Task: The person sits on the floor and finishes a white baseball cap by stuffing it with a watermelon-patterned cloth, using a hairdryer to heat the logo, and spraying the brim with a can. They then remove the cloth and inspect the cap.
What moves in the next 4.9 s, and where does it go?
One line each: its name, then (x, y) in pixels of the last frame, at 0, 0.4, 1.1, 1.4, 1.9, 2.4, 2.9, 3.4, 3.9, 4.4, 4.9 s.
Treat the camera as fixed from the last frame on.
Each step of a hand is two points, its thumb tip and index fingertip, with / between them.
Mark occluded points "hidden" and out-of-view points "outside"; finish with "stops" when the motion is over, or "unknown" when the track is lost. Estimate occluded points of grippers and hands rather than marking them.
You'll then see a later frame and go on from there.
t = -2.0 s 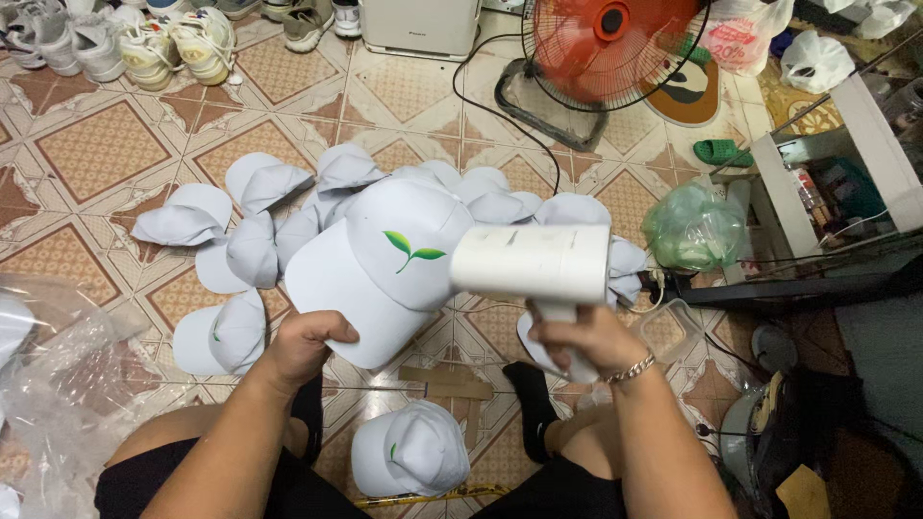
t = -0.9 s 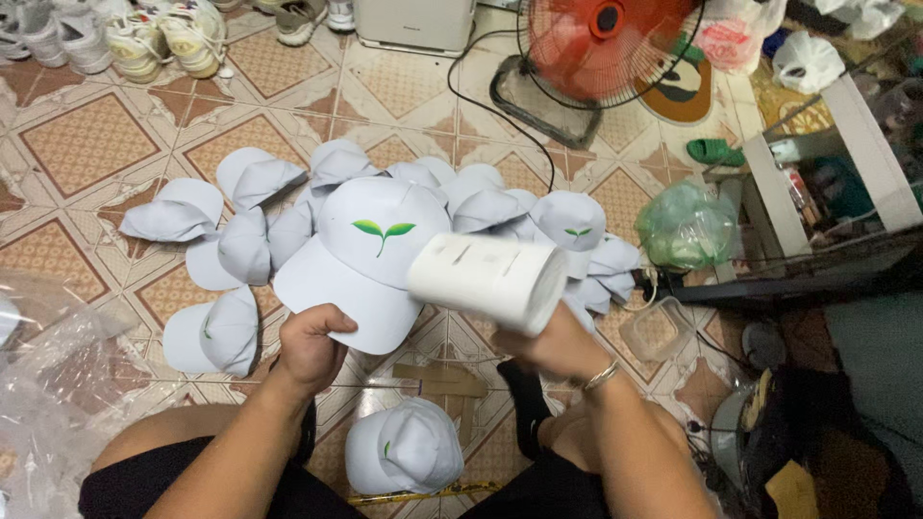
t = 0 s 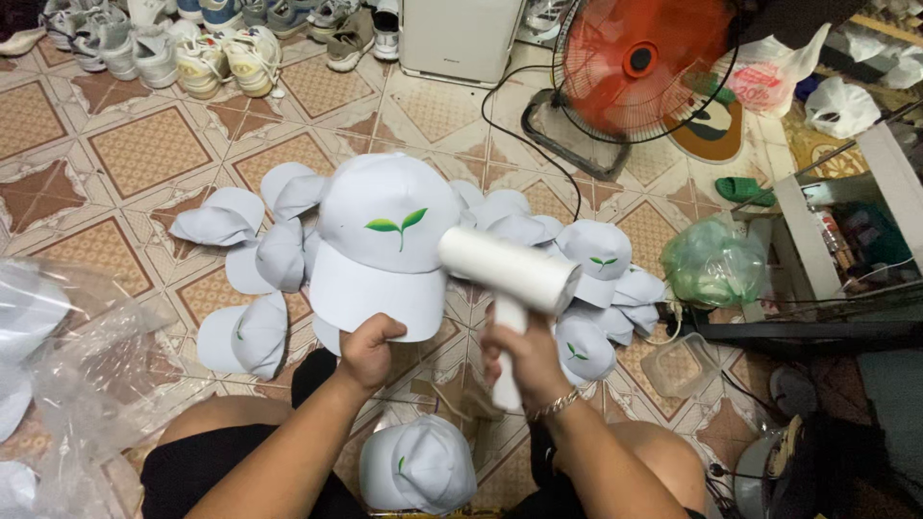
white baseball cap with green sprout logo: (382, 242) (393, 240) (388, 232) (386, 235) (484, 263) (434, 249) (421, 244) (425, 240) (417, 232) (434, 249) (444, 233)
white handheld steamer (hairdryer-like): (509, 275) (517, 266) (507, 273) (503, 277) (624, 242) (596, 250) (522, 275) (544, 254) (510, 285) (549, 254) (564, 254)
watermelon-patterned cloth: hidden hidden hidden hidden hidden hidden (372, 236) (375, 226) (372, 227) (384, 226) (393, 209)
left hand: (398, 325)/(405, 323) (413, 323)/(413, 328) (408, 320)/(407, 328) (404, 320)/(404, 327) (430, 336)/(447, 300) (417, 289)/(427, 256) (433, 294)/(440, 262) (431, 301)/(444, 267) stops
right hand: (479, 340)/(486, 327) (482, 331)/(485, 321) (477, 339)/(480, 329) (478, 339)/(483, 323) (576, 274)/(576, 265) (545, 293)/(551, 283) (505, 323)/(513, 303) (514, 313)/(524, 303) (504, 333)/(515, 296) (531, 316)/(533, 295) (544, 318)/(548, 305)

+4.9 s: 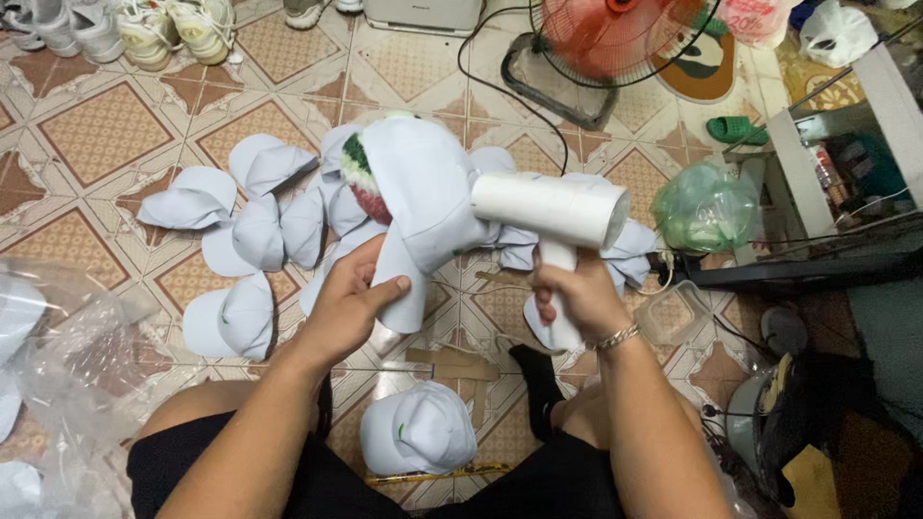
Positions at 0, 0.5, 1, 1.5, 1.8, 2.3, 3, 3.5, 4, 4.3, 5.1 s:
white baseball cap with green sprout logo: (421, 202) (423, 201) (423, 200) (407, 195) (406, 196) (398, 204) (427, 220) (426, 219) (421, 217) (417, 214) (407, 214)
white handheld steamer (hairdryer-like): (551, 215) (544, 236) (552, 209) (523, 243) (537, 225) (511, 234) (595, 203) (610, 219) (574, 226) (571, 226) (540, 224)
watermelon-patterned cloth: (363, 179) (370, 167) (364, 164) (345, 163) (346, 165) (347, 187) hidden hidden hidden hidden (347, 216)
left hand: (410, 282)/(422, 242) (396, 265)/(412, 242) (384, 256)/(399, 231) (380, 253)/(396, 228) (382, 251)/(399, 229) (395, 251)/(410, 232) (380, 243)/(402, 218) (368, 233)/(400, 219) (373, 237)/(401, 214) (372, 236)/(401, 216) (419, 264)/(418, 231)
right hand: (533, 283)/(537, 269) (539, 293)/(543, 278) (540, 284)/(541, 272) (535, 300)/(529, 276) (524, 290)/(526, 271) (507, 292)/(512, 270) (575, 239)/(567, 253) (609, 278)/(589, 289) (546, 279)/(552, 278) (541, 277)/(548, 276) (500, 279)/(511, 270)

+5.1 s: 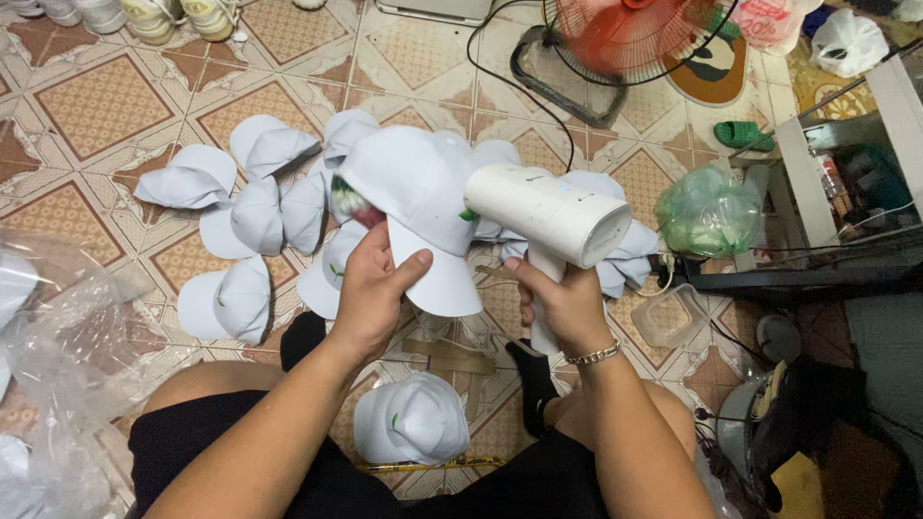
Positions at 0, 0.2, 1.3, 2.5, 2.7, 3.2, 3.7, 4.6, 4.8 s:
white baseball cap with green sprout logo: (415, 202) (406, 201) (386, 169) (376, 159) (377, 164) (425, 198) (457, 198) (410, 181) (411, 176)
white handheld steamer (hairdryer-like): (548, 218) (524, 238) (491, 251) (493, 245) (504, 238) (617, 209) (576, 209) (518, 220) (527, 214)
watermelon-patterned cloth: (355, 202) (355, 195) (321, 193) (311, 186) (297, 179) hidden hidden hidden hidden
left hand: (426, 253)/(426, 220) (429, 257)/(429, 222) (431, 262)/(402, 204) (422, 253)/(400, 204) (410, 255)/(387, 197) (343, 233)/(374, 175) (374, 252)/(429, 213) (420, 256)/(410, 202) (420, 257)/(411, 205)
right hand: (506, 272)/(517, 264) (497, 284)/(505, 270) (455, 305)/(468, 297) (449, 300)/(463, 297) (466, 292)/(475, 291) (564, 240)/(554, 239) (511, 236)/(522, 237) (493, 271)/(505, 251) (497, 264)/(515, 230)

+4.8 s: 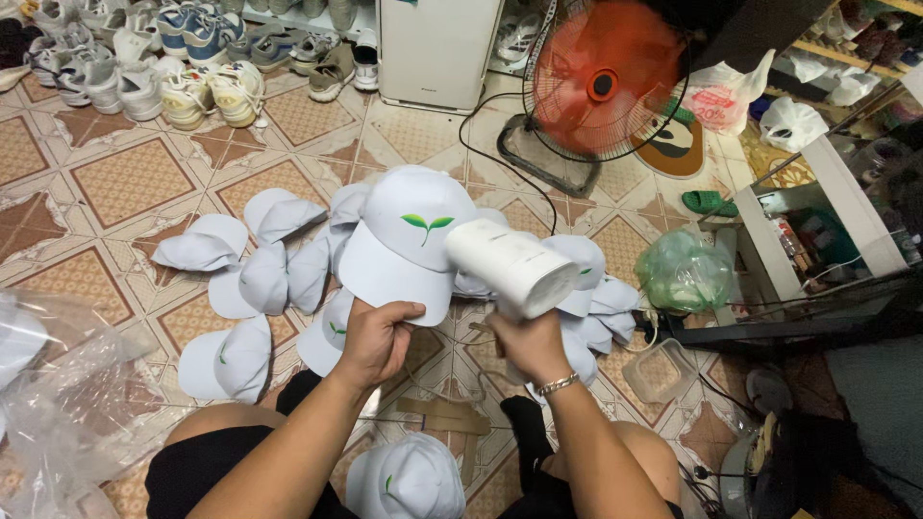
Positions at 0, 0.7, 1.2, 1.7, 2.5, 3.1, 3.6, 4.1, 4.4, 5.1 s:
white baseball cap with green sprout logo: (408, 238) (409, 240) (403, 238) (396, 253) (399, 269) (434, 284) (423, 274) (373, 256) stops
white handheld steamer (hairdryer-like): (512, 270) (524, 261) (503, 281) (534, 269) (531, 277) (572, 252) (535, 261) (490, 283) (504, 270) (500, 277)
watermelon-patterned cloth: hidden hidden hidden hidden hidden hidden (435, 345) (424, 306) stops
left hand: (416, 310)/(409, 263) (414, 308)/(411, 267) (404, 305)/(402, 269) (338, 277)/(353, 251) (338, 289)/(357, 270) (305, 238)/(376, 240) (361, 265)/(386, 268) (340, 272)/(357, 269) (344, 273)/(358, 269) (342, 275)/(358, 276)
right hand: (487, 315)/(502, 283) (493, 315)/(504, 306) (489, 328)/(500, 308) (524, 331)/(531, 316) (526, 339)/(526, 320) (540, 286)/(531, 282) (508, 285)/(501, 285) (467, 336)/(477, 321) (479, 327)/(489, 319) (481, 338)/(488, 323)

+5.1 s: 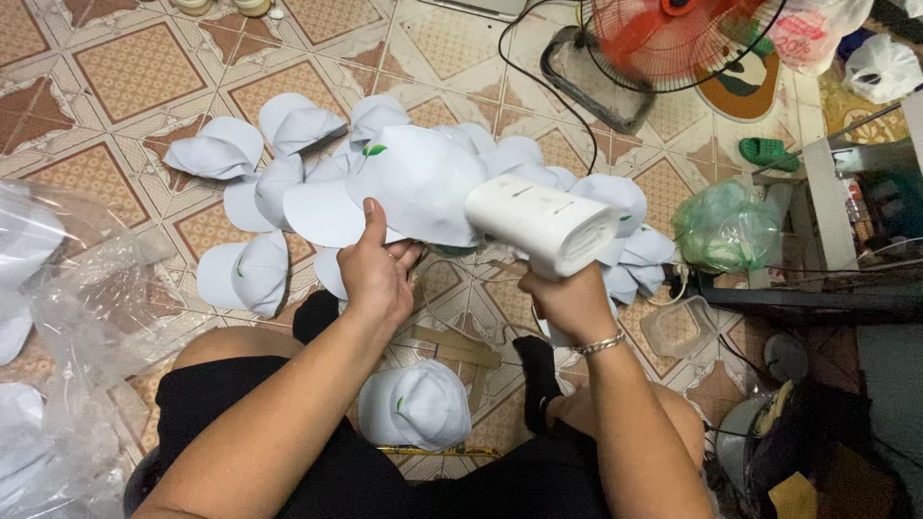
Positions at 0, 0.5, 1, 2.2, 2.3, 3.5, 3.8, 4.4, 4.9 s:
white baseball cap with green sprout logo: (401, 187) (396, 188) (403, 188) (406, 195) (408, 192) (397, 179) (400, 173) (463, 231) (499, 207)
white handheld steamer (hairdryer-like): (542, 226) (513, 252) (497, 272) (529, 247) (548, 231) (515, 257) (507, 272) (588, 221) (639, 241)
watermelon-patterned cloth: (453, 249) hidden hidden (440, 264) hidden hidden (495, 189) (471, 316) (444, 255)
left hand: (371, 206)/(387, 209) (367, 201)/(384, 205) (369, 202)/(389, 206) (367, 194)/(382, 197) (366, 199)/(382, 199) (337, 196)/(350, 186) (326, 191)/(356, 183) (394, 189)/(436, 201) (407, 203)/(464, 214)
right hand: (514, 290)/(522, 274) (511, 298)/(509, 258) (518, 293)/(519, 260) (518, 303)/(529, 274) (527, 288)/(540, 271) (502, 312)/(510, 296) (501, 326)/(510, 291) (544, 251)/(521, 235) (543, 250)/(573, 250)

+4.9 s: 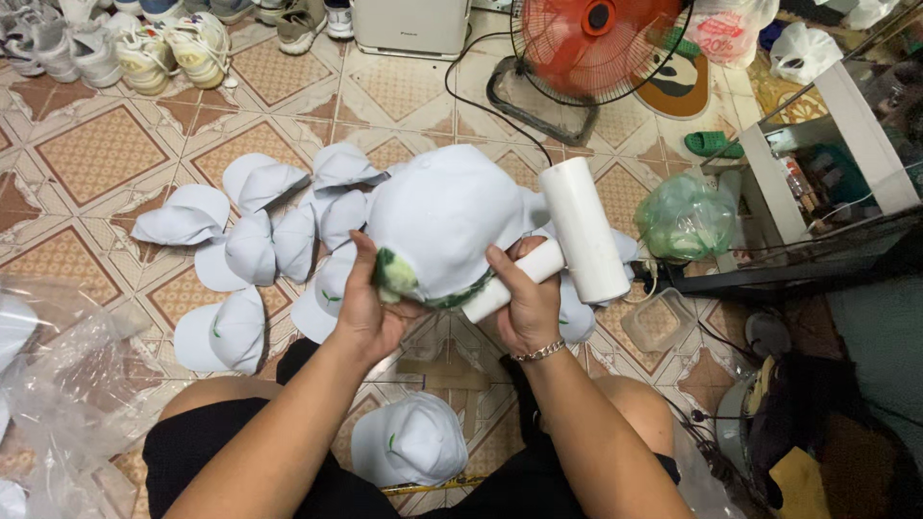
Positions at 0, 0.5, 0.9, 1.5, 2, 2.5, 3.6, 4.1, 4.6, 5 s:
white baseball cap with green sprout logo: (444, 223) (378, 200) (388, 205) (388, 207) (387, 212) (377, 210) (374, 213) (377, 217) (384, 213) (375, 216)
white handheld steamer (hairdryer-like): (578, 235) (494, 249) (525, 239) (502, 262) (532, 236) (499, 255) (501, 252) (473, 293) (506, 258) (492, 263)
watermelon-patterned cloth: (399, 277) (353, 266) (357, 275) (361, 279) (360, 284) (359, 285) (356, 285) (338, 283) (351, 288) (358, 283)
left hand: (354, 233)/(416, 235) (320, 223)/(355, 206) (335, 231)/(366, 214) (344, 235)/(368, 217) (351, 242)/(353, 209) (354, 244)/(337, 206) (347, 244)/(335, 210) (321, 237)/(349, 221) (327, 239)/(357, 223) (328, 239)/(356, 229)
right hand: (492, 258)/(521, 254) (470, 299)/(475, 293) (495, 290)/(502, 280) (492, 313)/(500, 305) (501, 292)/(511, 286) (481, 309)/(490, 296) (481, 306)/(487, 297) (478, 334)/(488, 300) (490, 312)/(494, 305) (487, 316)/(495, 313)

